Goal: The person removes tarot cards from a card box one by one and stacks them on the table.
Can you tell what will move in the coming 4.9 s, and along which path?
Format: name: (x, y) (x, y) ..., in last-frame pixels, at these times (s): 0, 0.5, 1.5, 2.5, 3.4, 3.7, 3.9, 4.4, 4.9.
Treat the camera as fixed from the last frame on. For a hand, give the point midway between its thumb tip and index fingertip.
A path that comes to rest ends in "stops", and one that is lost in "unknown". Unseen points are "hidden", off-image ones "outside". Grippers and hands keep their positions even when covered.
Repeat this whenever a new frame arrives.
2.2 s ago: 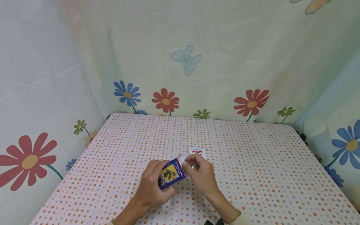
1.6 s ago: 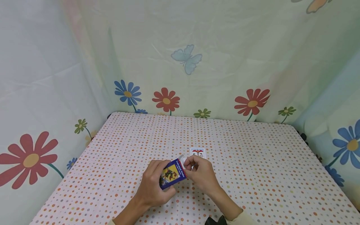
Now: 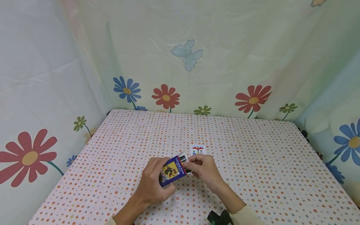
dark tarot card with yellow pentacles: (184, 163) (185, 163) (186, 164) (188, 163) (190, 161) (190, 161) (190, 160) stops
right hand: (193, 165) (195, 163) (197, 161) (201, 160) (205, 156) (206, 156) (206, 155) (207, 154) (211, 155)

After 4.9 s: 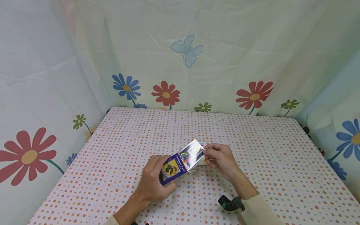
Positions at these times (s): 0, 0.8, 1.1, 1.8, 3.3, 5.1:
dark tarot card with yellow pentacles: (191, 155) (191, 155) (191, 155) (192, 152) (199, 150) (198, 152)
right hand: (212, 152) (211, 149) (211, 149) (212, 146) (212, 138) (211, 143)

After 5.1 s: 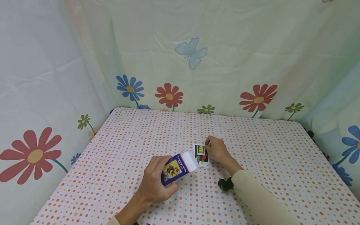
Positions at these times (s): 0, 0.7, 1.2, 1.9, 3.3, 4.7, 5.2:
right hand: (213, 146) (214, 145) (215, 142) (216, 145) (205, 154) (196, 168) (197, 169)

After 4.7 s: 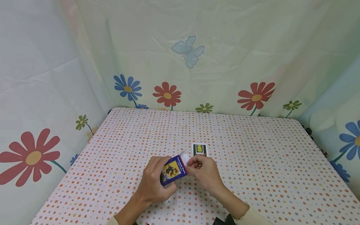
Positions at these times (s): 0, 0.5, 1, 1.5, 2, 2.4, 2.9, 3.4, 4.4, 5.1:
white tarot card with black-cloaked figure: hidden hidden (185, 161) (186, 161) (188, 160) (190, 158) (191, 157) (196, 155) (198, 154) (199, 155)
right hand: (195, 167) (196, 168) (198, 168) (202, 163) (206, 160) (208, 156) (213, 151) (215, 149) (215, 143) (211, 142)

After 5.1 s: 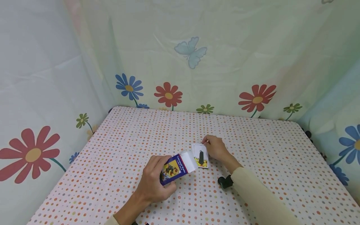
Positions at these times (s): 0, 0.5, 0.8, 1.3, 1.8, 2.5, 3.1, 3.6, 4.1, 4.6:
right hand: (212, 143) (211, 144) (211, 143) (214, 141) (216, 141) (213, 143) (209, 149) (197, 164) (197, 169) (197, 170)

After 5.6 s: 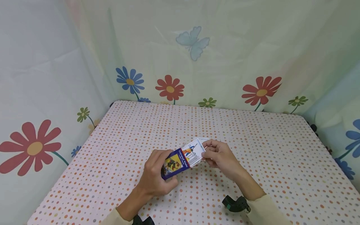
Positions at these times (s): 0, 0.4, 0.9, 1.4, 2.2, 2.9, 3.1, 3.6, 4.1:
tarot card with orange figure and boat: (193, 153) (196, 150) (199, 146) (204, 143) (203, 149) stops
right hand: (210, 151) (214, 145) (217, 140) (219, 135) (214, 138) (214, 139) (214, 139) (215, 138) (217, 136)

